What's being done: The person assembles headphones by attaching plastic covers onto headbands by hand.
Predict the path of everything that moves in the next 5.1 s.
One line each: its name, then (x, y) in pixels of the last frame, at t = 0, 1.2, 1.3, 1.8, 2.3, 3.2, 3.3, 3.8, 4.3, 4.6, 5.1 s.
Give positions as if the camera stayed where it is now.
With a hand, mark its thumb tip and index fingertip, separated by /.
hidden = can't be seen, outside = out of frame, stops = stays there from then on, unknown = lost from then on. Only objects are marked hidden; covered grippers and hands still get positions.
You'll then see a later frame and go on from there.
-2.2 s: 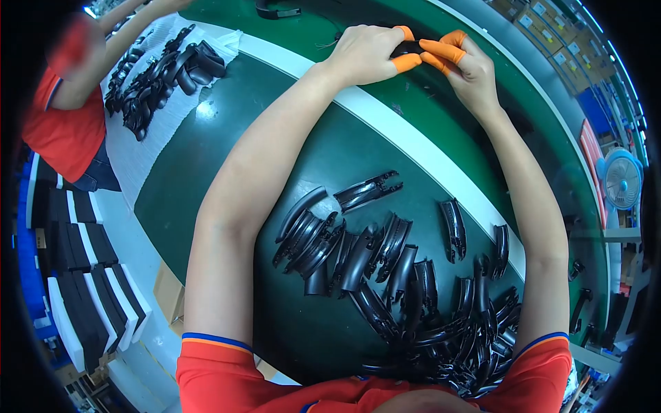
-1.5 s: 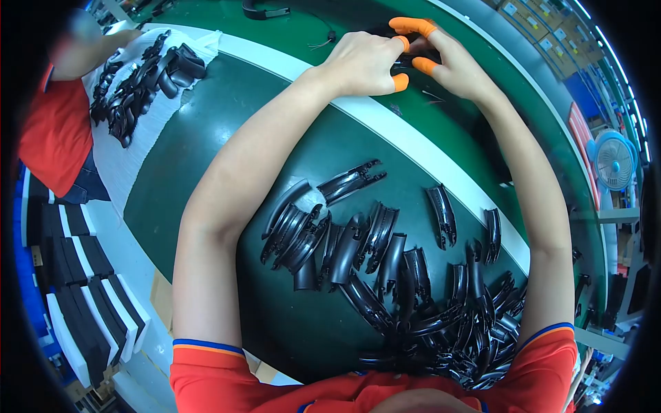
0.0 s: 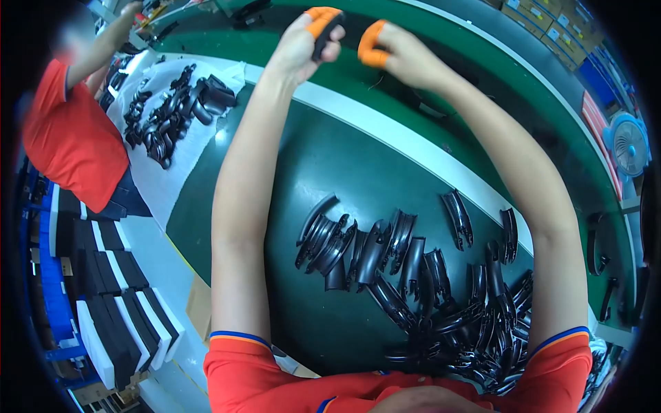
black curved plastic cover: (327, 36) hidden hidden (361, 49) (373, 63) (387, 66) (388, 70) (394, 81) (430, 89) (438, 96) (447, 100)
black curved plastic cover: (315, 215) (315, 215) (315, 215) (315, 215) (315, 215) (315, 215) (315, 215) (315, 215) (315, 215) (311, 209) (337, 34)
black headphone headband: (248, 12) (248, 12) (248, 12) (314, 44) (325, 49) (360, 47) (364, 47) (371, 58) (392, 81) stops
left hand: (326, 18)/(339, 24) (323, 24)/(332, 22) (329, 26)/(335, 21) (357, 49)/(357, 40) (367, 66)/(370, 53) (392, 73)/(385, 62) (396, 77)/(389, 60) (387, 88)/(384, 66) (399, 71)/(400, 59) (309, 215)/(345, 214) (340, 39)/(343, 34)
right hand: (372, 60)/(368, 51) (404, 21)/(401, 16) (409, 15)/(406, 10) (370, 66)/(373, 53) (382, 74)/(383, 59) (399, 73)/(389, 45) (404, 75)/(388, 47) (407, 81)/(379, 50) (435, 99)/(424, 70) (442, 112)/(432, 84) (455, 122)/(444, 92)

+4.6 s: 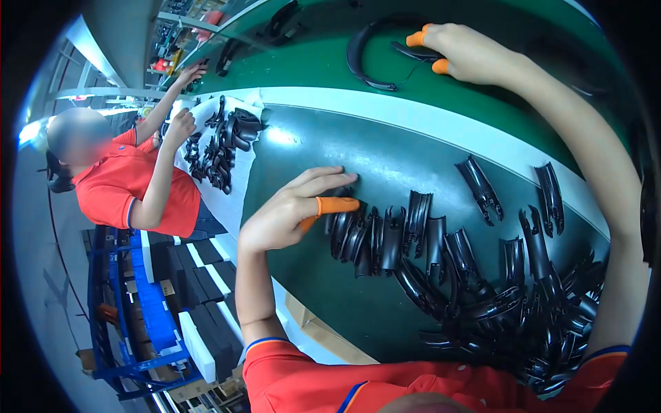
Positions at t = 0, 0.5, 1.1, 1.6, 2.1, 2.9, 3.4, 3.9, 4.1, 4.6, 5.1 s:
black curved plastic cover: (415, 53) (417, 54) (404, 75) (404, 75) hidden hidden hidden hidden hidden hidden hidden
black curved plastic cover: (339, 201) (311, 33) hidden hidden (329, 34) (341, 29) (350, 32) (375, 41) (401, 40) (401, 40) hidden
black headphone headband: (279, 21) (279, 21) hidden hidden (326, 23) (315, 32) (318, 28) (337, 28) (357, 20) (357, 20) hidden
left hand: (322, 212)/(351, 205) (307, 41)/(310, 34) (282, 43)/(289, 41) (277, 44)/(274, 40) (298, 39)/(292, 31) (330, 37)/(330, 32) (344, 44)/(332, 35) (367, 56)/(353, 40) (386, 59)/(360, 30) (242, 35)/(202, 4) unknown
right hand: (441, 64)/(417, 38) (457, 70)/(430, 43) outside outside (339, 35)/(338, 22) (347, 37)/(335, 29) (350, 37)/(335, 18) (367, 43)/(336, 25) (405, 39)/(365, 7) unknown

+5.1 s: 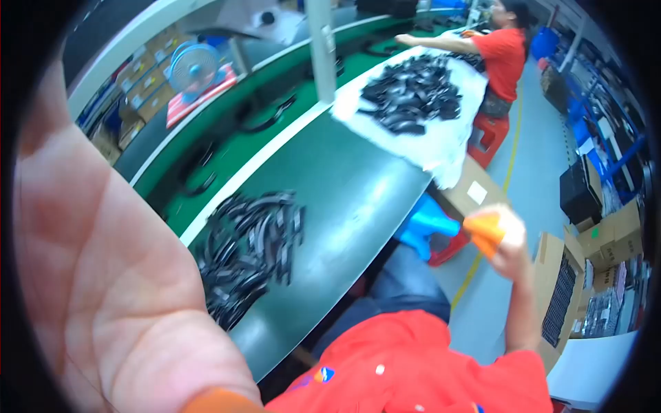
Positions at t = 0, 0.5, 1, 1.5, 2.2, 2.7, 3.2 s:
left hand: (295, 304)/(214, 191) (529, 190)/(526, 126) (473, 157)/(459, 108) (254, 229)/(226, 224) (294, 268)/(281, 267) (290, 265)/(279, 264) (301, 234)/(290, 229)
right hand: (474, 236)/(471, 223) (384, 235)/(395, 203) (337, 247)/(330, 226) (406, 228)/(405, 219) (403, 211)/(405, 203) (405, 207)/(408, 197) (406, 203)/(409, 190)

